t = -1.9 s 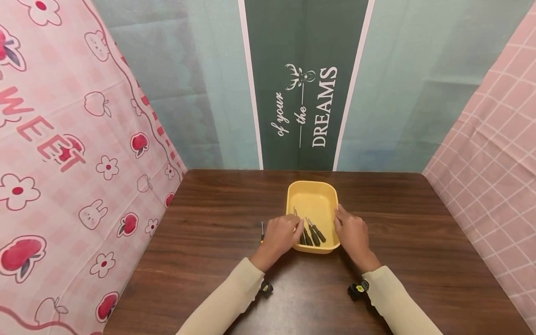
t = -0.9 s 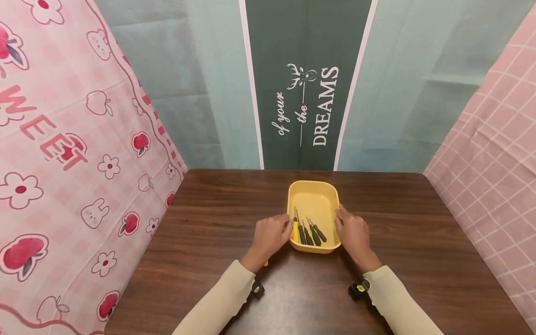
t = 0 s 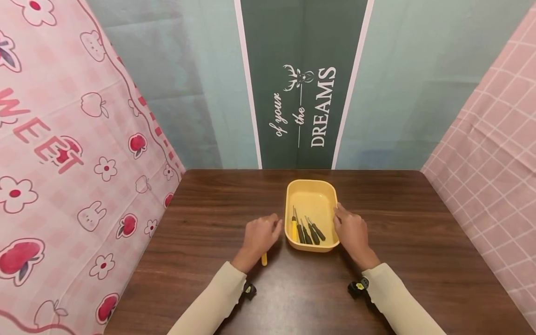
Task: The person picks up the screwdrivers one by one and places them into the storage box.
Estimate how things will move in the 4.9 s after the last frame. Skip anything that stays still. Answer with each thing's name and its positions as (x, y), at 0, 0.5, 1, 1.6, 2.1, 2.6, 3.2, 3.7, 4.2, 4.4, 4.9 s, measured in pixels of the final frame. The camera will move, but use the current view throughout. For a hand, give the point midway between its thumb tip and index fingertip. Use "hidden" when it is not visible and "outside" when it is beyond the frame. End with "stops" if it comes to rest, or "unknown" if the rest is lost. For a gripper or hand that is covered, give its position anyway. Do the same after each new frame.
yellow and black screwdriver: (264, 251) (264, 251) (264, 251) (264, 251) (264, 251) (265, 244) (264, 239) stops
left hand: (283, 225) (277, 229) (273, 232) (270, 240) stops

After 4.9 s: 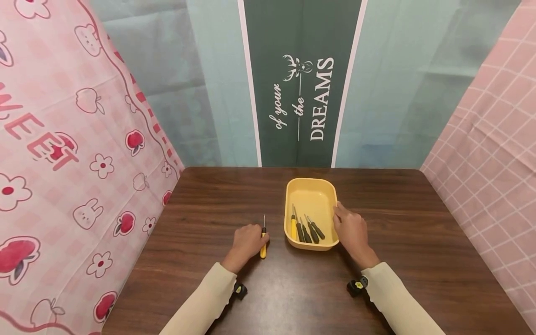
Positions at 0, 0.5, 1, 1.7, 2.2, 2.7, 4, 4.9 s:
yellow and black screwdriver: (264, 237) (263, 235) (263, 233) (264, 233) (265, 232) (266, 231) (273, 227) (280, 223)
left hand: (267, 241) (267, 240) (267, 238) (268, 237) (269, 237) (270, 237) (278, 231) (284, 229)

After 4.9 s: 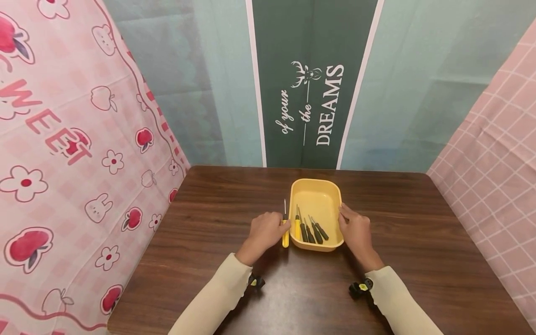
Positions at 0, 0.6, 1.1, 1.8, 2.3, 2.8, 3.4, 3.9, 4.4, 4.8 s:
yellow and black screwdriver: (286, 223) (288, 225) (290, 224) (291, 224) (294, 223) (296, 221) (300, 219) (302, 221) (303, 221) (307, 223)
left hand: (289, 229) (291, 229) (293, 228) (294, 228) (297, 227) (299, 225) (304, 222) (307, 223) (308, 223) (311, 225)

